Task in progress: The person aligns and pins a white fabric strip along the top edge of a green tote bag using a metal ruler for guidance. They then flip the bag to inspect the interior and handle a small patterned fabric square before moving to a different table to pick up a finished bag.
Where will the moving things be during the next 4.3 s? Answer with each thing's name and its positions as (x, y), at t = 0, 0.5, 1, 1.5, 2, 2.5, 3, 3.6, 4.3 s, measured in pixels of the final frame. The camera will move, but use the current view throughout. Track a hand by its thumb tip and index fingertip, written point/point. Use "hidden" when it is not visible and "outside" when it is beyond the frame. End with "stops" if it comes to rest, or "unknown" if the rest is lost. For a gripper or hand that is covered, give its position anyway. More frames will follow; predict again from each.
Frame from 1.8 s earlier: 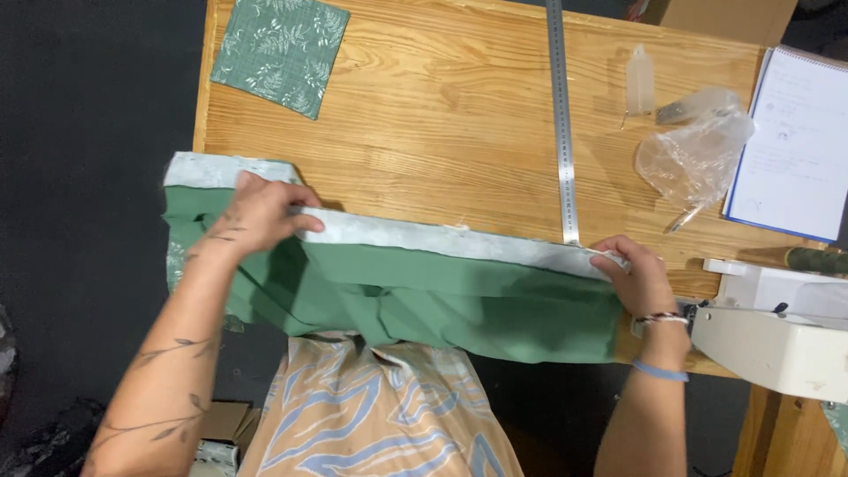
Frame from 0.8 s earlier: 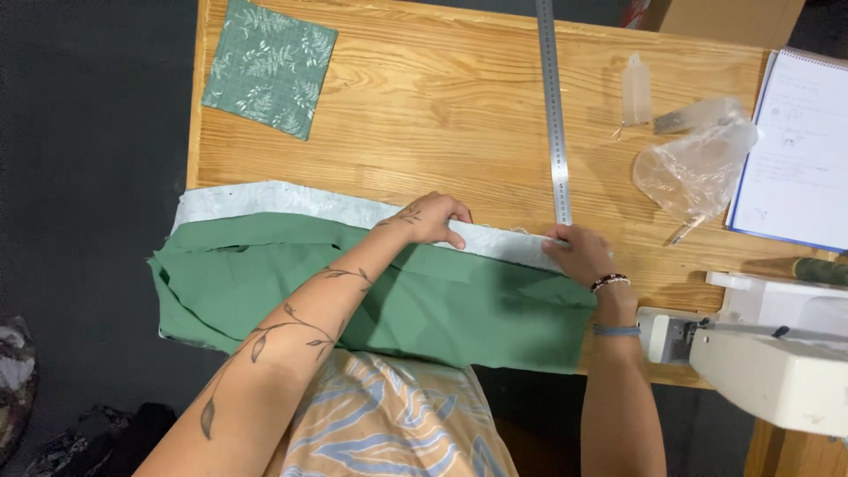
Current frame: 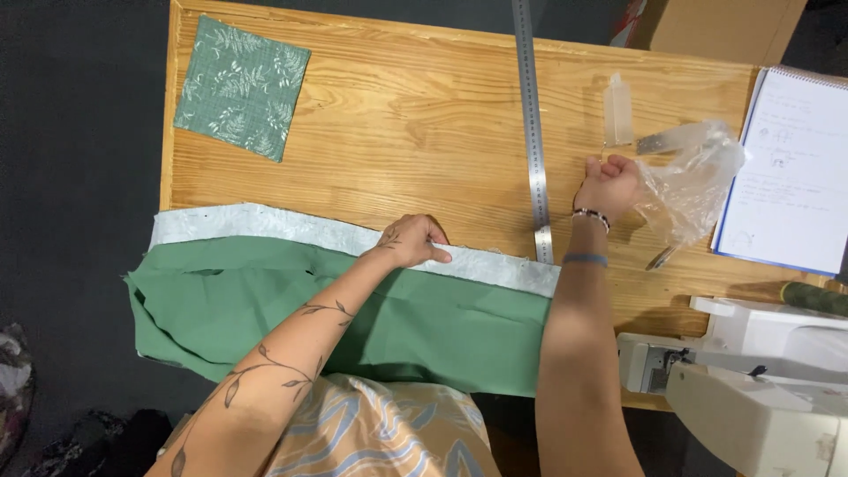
green tote bag fabric with lining and white strip: (364, 302) (366, 304) (369, 303) (371, 304) (365, 305) (355, 307) (329, 321) (301, 333) (274, 380)
small sewing pin: (602, 156) (530, 204) (458, 252) (453, 250) (454, 251) hidden hidden hidden hidden
left hand: (449, 260)/(448, 248) (449, 258)/(446, 246) (449, 261)/(445, 247) (450, 259)/(447, 248) (440, 251)/(450, 249) (336, 235)/(341, 214) (152, 331)/(122, 332) (91, 332)/(112, 324) outside/(2, 250)
right hand: (592, 159)/(612, 158) (571, 187)/(578, 179) (462, 263)/(462, 255) (457, 261)/(457, 254) (454, 256)/(464, 247) (506, 256)/(514, 252) (544, 298)/(561, 297) (499, 368)/(552, 373) (598, 343)/(617, 330)

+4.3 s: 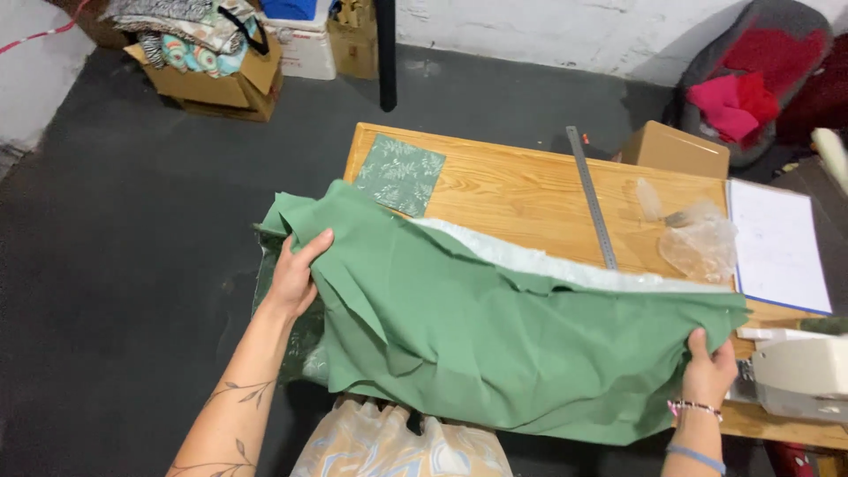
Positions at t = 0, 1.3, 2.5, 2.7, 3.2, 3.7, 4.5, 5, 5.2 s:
green tote bag fabric with lining and white strip: (484, 331) (547, 306) (477, 322) (475, 329) (466, 330) (471, 334) (471, 328) (494, 290) (490, 302)
left hand: (328, 233)/(335, 216) (500, 300)/(503, 274) (404, 347)/(425, 339) (386, 345)/(388, 336) (426, 391)/(409, 326) (373, 352)/(404, 340) (237, 284)/(229, 262) (295, 176)/(292, 159) (440, 259)/(446, 242)
right hand: (696, 330)/(704, 325) (686, 299)/(687, 295) (434, 364)/(429, 334) (476, 334)/(471, 305) (459, 338)/(435, 306) (419, 389)/(443, 353) (606, 436)/(611, 405) (736, 313)/(733, 293) (614, 306)/(622, 274)

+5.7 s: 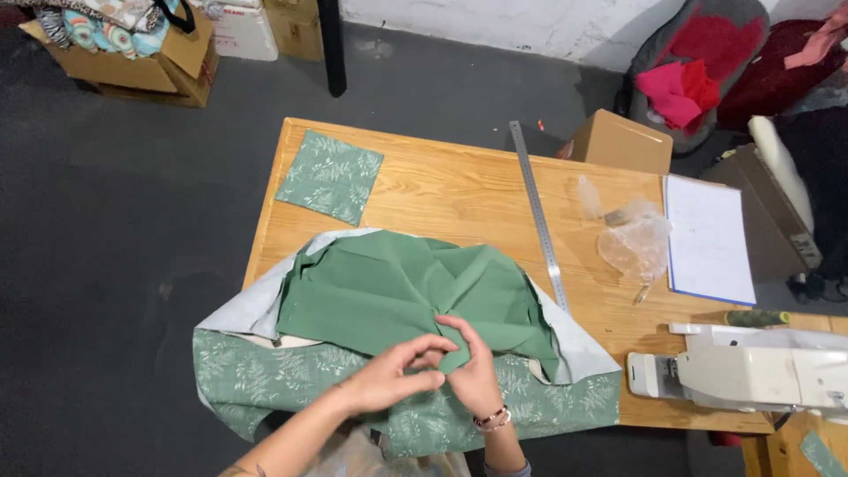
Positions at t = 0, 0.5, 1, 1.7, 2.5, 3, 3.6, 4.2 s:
green tote bag fabric with lining and white strip: (411, 331) (399, 352) (418, 387) outside outside (361, 270) (413, 218) (404, 268)
left hand: (440, 375)/(455, 352) (418, 403)/(480, 369) (519, 378)/(516, 372) outside outside unknown
right hand: (446, 367)/(435, 323) (429, 381)/(431, 390) (500, 434)/(522, 423) outside outside (752, 236)/(739, 252) (642, 187)/(636, 190) (492, 197)/(491, 187)

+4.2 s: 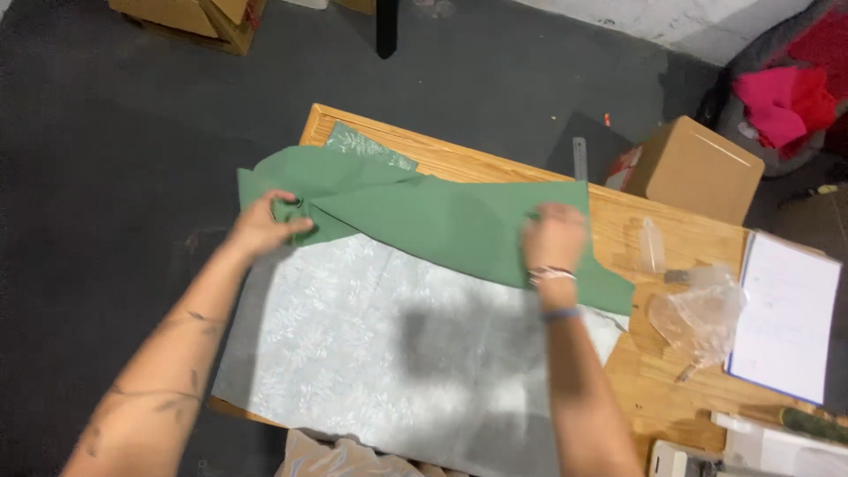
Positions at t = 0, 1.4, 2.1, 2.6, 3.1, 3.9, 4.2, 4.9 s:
green tote bag fabric with lining and white strip: (424, 285) (419, 306) (419, 306) (427, 300) (435, 306) (401, 373) (401, 375) (419, 359)
small green leaf-patterned fabric square: (368, 146) (432, 351) (471, 407) (485, 401) stops
left hand: (313, 225)/(294, 203) (403, 368)/(390, 371) (431, 455)/(414, 451) (424, 226)/(418, 202) (418, 217)/(416, 187) (445, 289)/(424, 290) (448, 321)/(428, 298) (429, 314)/(445, 253)
right hand: (537, 226)/(538, 215) (487, 391)/(502, 379) (527, 390)/(539, 378) (599, 292)/(620, 301) (600, 305)/(610, 303) (536, 360)/(550, 366) (521, 342)/(528, 331) (561, 335)/(587, 313)

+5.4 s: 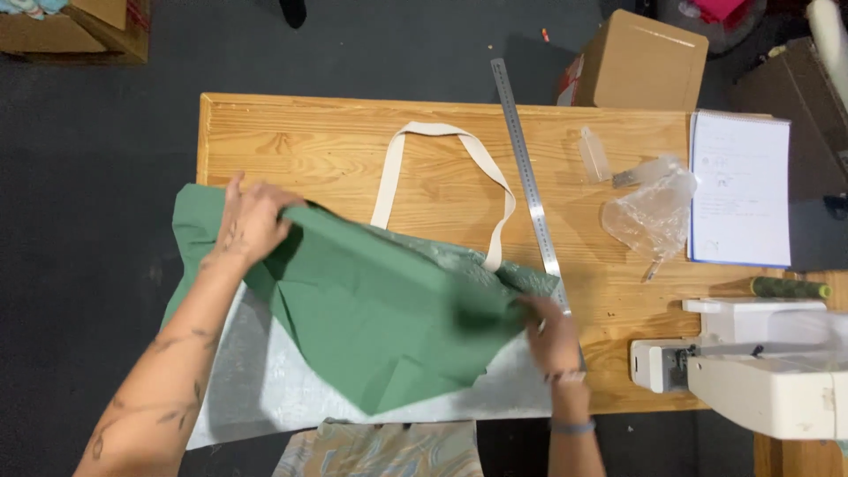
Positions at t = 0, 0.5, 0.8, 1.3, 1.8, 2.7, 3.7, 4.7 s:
green tote bag fabric with lining and white strip: (378, 318) (387, 280) (383, 284) (388, 254) (382, 268) (380, 281) (384, 275) (384, 275)
small green leaf-patterned fabric square: (441, 346) (441, 346) (441, 346) (441, 346) (441, 346) (441, 346) (441, 346) (466, 335)
left hand: (289, 221)/(301, 209) (352, 179)/(350, 154) (292, 282)/(303, 248) (245, 116)/(256, 96) (342, 237)/(341, 218) (369, 271)/(343, 240) (369, 306)/(337, 248) (442, 290)/(437, 262)
right hand: (529, 318)/(520, 300) (551, 193)/(559, 174) (477, 334)/(477, 294) (564, 152)/(577, 153) (522, 256)/(524, 245) (491, 281)/(505, 254) (488, 320)/(508, 294) outside/(502, 474)

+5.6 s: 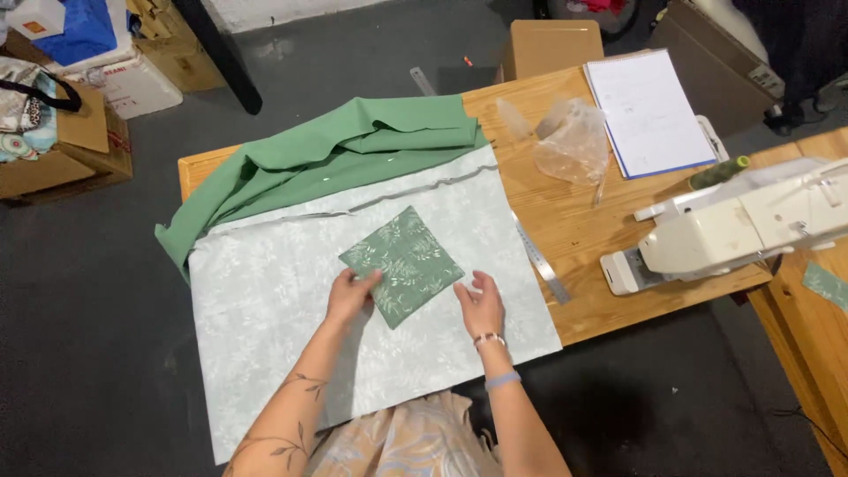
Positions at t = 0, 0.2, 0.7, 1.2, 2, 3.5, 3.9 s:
small green leaf-patterned fabric square: (401, 268) (396, 263) (416, 270) (429, 270) hidden (413, 278) (557, 244)
left hand: (380, 275)/(366, 273) (368, 257)/(365, 255) (370, 263)/(358, 256) (458, 326)/(459, 283) outside (348, 226)/(349, 222) (345, 161)/(329, 151)
right hand: (457, 284)/(474, 274) (447, 269)/(456, 272) (470, 287)/(476, 290) outside/(605, 471) outside (451, 288)/(466, 276) (578, 274)/(587, 257)

